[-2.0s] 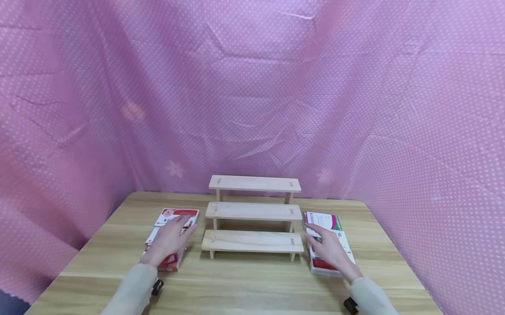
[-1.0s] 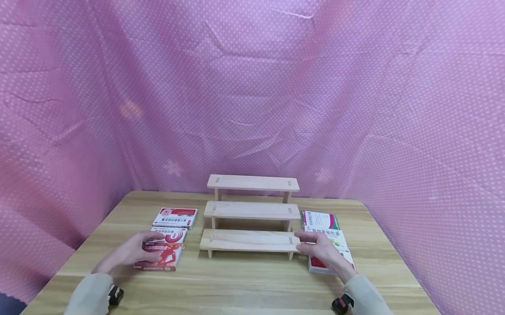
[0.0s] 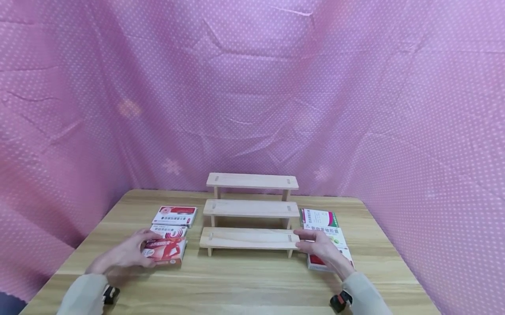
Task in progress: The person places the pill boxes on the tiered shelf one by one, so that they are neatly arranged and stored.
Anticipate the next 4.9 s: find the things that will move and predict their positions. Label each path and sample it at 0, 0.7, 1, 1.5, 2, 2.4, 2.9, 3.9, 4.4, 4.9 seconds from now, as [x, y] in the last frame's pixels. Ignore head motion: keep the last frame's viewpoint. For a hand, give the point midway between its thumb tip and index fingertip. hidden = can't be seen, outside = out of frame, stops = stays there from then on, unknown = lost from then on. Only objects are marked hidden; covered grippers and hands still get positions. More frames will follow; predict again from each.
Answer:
red pill box: [164, 250] [181, 220] [189, 210] [204, 198] [222, 190] [236, 187] [248, 184] [266, 179] [269, 177] [270, 177]
left hand: [155, 252] [173, 221] [181, 212] [194, 200] [211, 191] [226, 188] [238, 185] [256, 179] [259, 174] [259, 173]

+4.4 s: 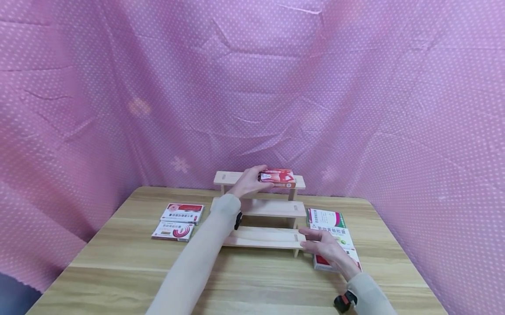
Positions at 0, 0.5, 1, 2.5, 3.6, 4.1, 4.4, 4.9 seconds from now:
white pill box with magenta arcs: [173, 231] [173, 231] [173, 231] [173, 231] [173, 231] [173, 231] [173, 231] [182, 237]
left hand: [267, 175] [267, 174] [267, 175] [226, 186] [191, 216] [176, 226] [169, 230] [169, 235]

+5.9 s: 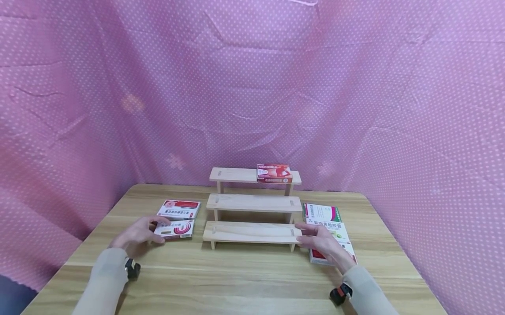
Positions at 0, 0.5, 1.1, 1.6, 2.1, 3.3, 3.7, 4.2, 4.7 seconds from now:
white pill box with magenta arcs: [174, 228] [179, 212] [189, 188] [203, 180] [215, 172] [235, 173] stops
left hand: [164, 233] [167, 216] [177, 193] [191, 185] [203, 178] [222, 174] stops

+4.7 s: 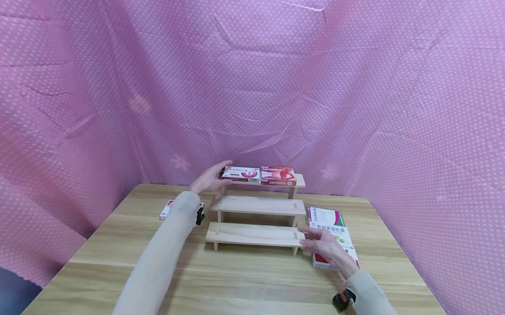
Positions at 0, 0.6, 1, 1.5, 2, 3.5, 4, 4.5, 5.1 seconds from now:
white pill box with red band: [181, 210] [181, 210] [181, 210] [181, 210] [181, 210] [186, 211] [185, 212] [186, 201] [195, 198]
left hand: [229, 171] [223, 172] [213, 175] [200, 187] [185, 202] [178, 213] [175, 213] [174, 207] [180, 204]

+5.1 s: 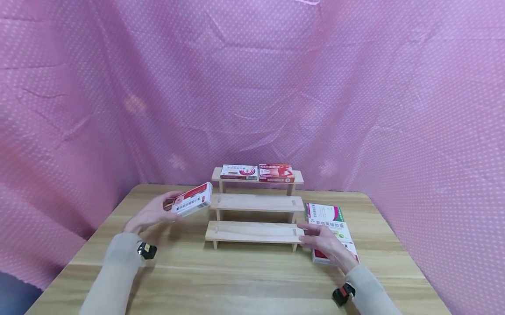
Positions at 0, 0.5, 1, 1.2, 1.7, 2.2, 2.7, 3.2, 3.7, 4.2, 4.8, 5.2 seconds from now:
white pill box with red band: [193, 199] [205, 200] [215, 199] [218, 198] [228, 199] [233, 199] stops
left hand: [178, 206] [190, 207] [200, 204] [203, 203] [212, 199] [217, 197] [219, 199] [218, 199] [217, 194] [207, 190] [206, 215] [208, 224]
right hand: [295, 231] [295, 231] [295, 231] [295, 230] [295, 231] [295, 230] [296, 231] [296, 231] [293, 229] [305, 228] [335, 236] [339, 245]

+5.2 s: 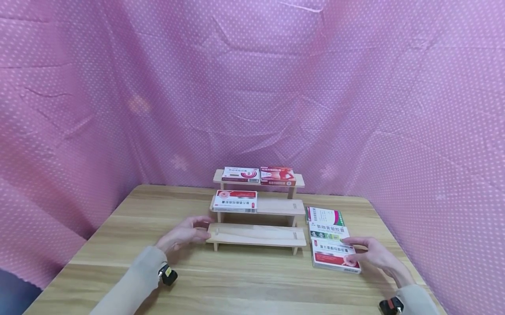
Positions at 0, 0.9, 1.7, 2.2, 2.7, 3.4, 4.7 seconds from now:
white pill box with red band: [335, 255] [333, 258] [332, 238] [318, 223] [303, 215] [283, 204] [280, 202]
right hand: [341, 250] [341, 262] [343, 244] [329, 229] unknown

